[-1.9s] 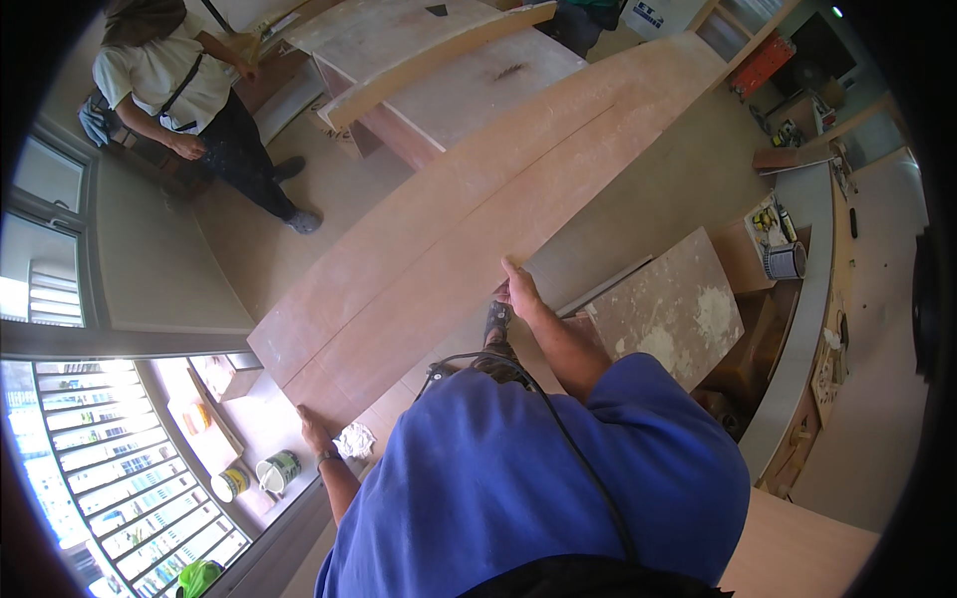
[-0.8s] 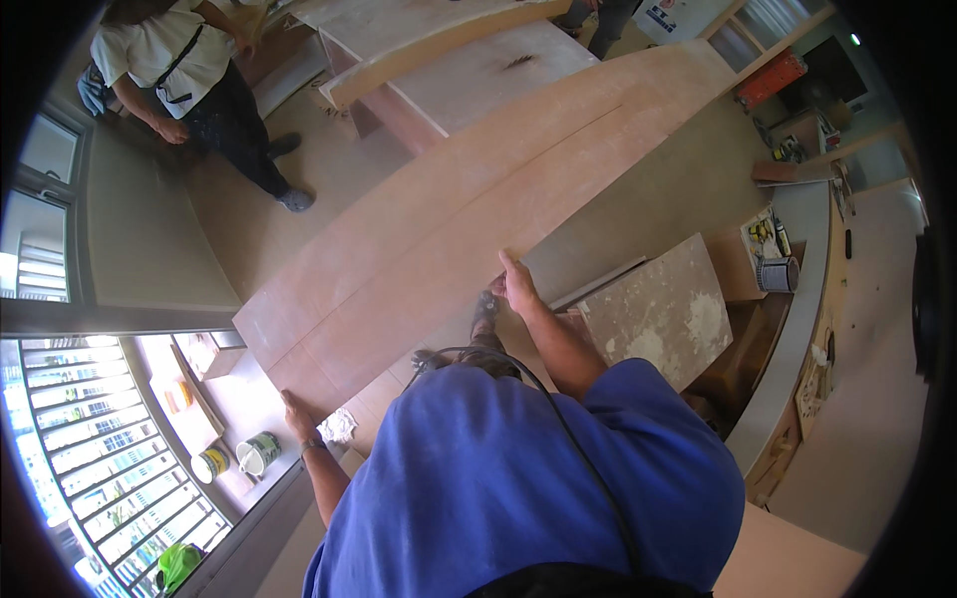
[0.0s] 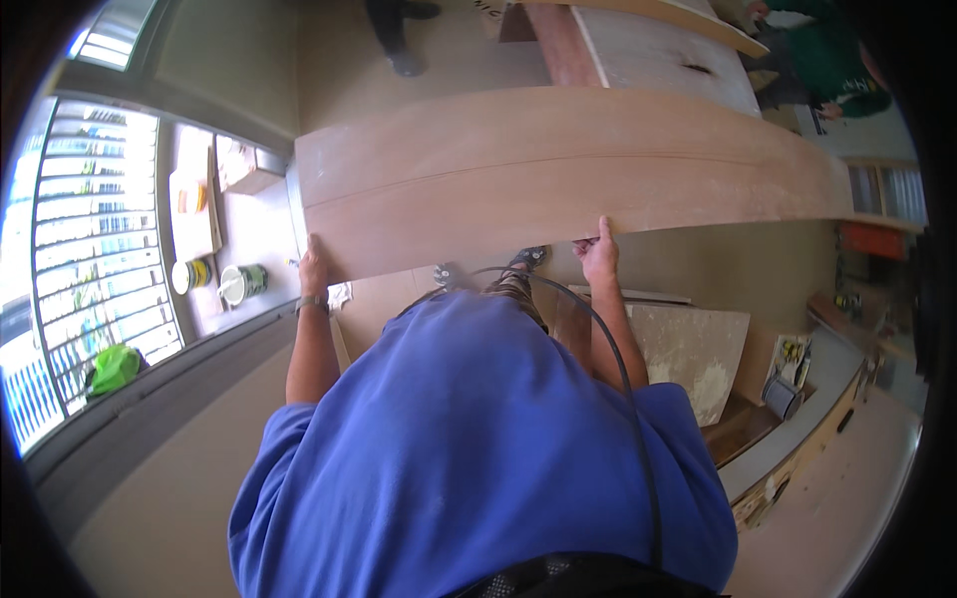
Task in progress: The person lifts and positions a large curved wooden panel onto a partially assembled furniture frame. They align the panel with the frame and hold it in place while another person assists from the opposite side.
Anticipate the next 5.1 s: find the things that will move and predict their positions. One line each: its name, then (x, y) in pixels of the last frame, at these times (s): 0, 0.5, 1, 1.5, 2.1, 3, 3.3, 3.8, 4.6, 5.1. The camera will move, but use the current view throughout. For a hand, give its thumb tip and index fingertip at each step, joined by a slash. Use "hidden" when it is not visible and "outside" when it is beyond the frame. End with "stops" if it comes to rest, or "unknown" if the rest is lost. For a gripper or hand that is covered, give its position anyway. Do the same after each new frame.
long plywood panel: (556, 164) (541, 161) (540, 160) (541, 161) (550, 162) (594, 162) (589, 162) stops

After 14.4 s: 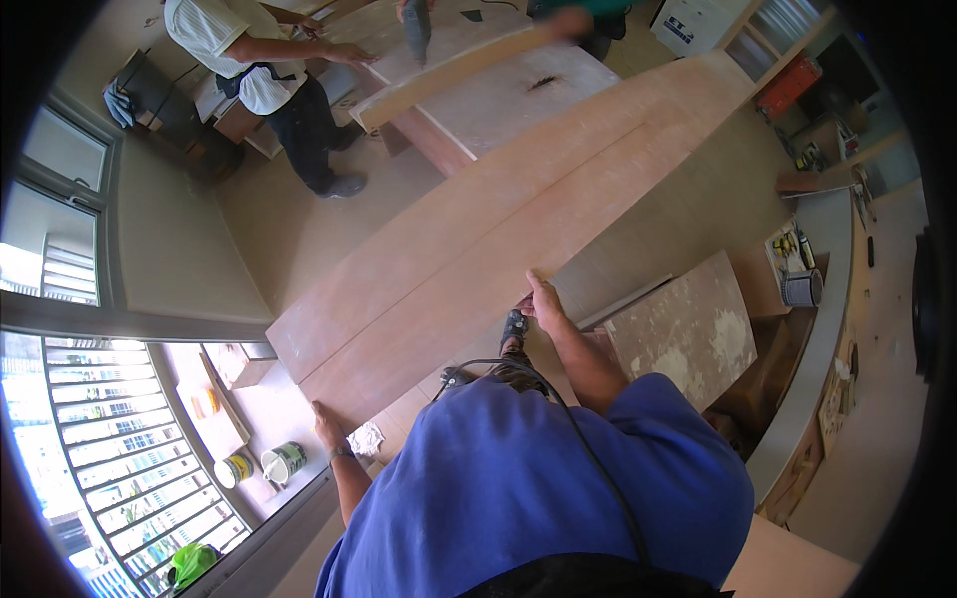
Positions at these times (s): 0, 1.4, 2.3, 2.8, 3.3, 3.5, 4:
long plywood panel: (492, 227) (493, 229) (490, 226) (470, 250) (480, 237) (502, 231) (518, 209)
left hand: (314, 402)/(323, 404) (313, 403)/(323, 407) (315, 404)/(322, 405) (316, 403)/(326, 403) (323, 411)/(316, 403) (317, 406)/(319, 405) (310, 400)/(299, 412)
right hand: (530, 272)/(523, 286) (530, 273)/(523, 285) (531, 272)/(523, 285) (534, 269)/(524, 281) (530, 271)/(518, 283) (527, 271)/(519, 286) (543, 270)/(548, 282)

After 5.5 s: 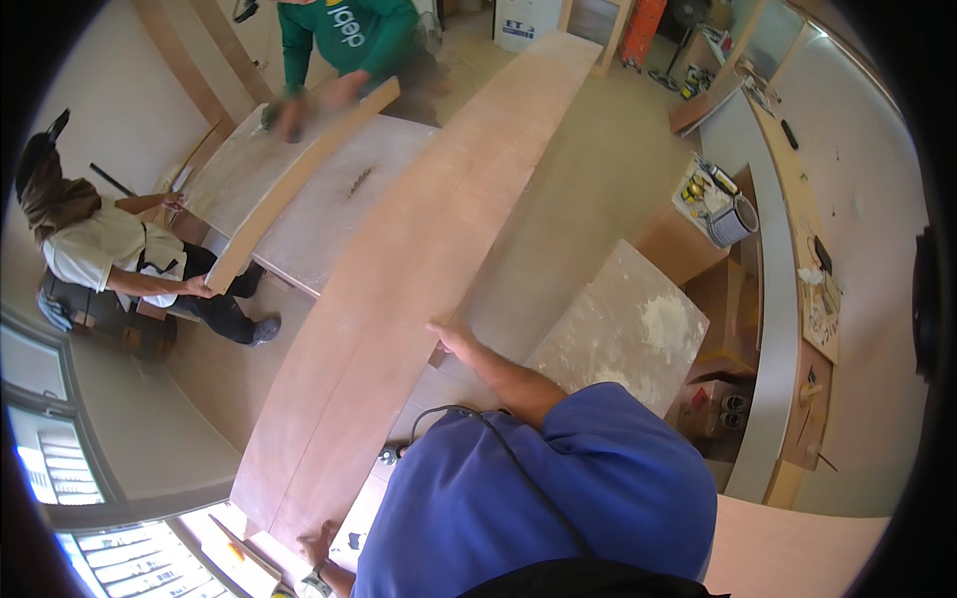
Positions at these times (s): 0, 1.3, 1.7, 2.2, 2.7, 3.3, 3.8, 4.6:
long plywood panel: (401, 278) (384, 306) (374, 321) (374, 320) (385, 307) (384, 306) (376, 321) (376, 316)

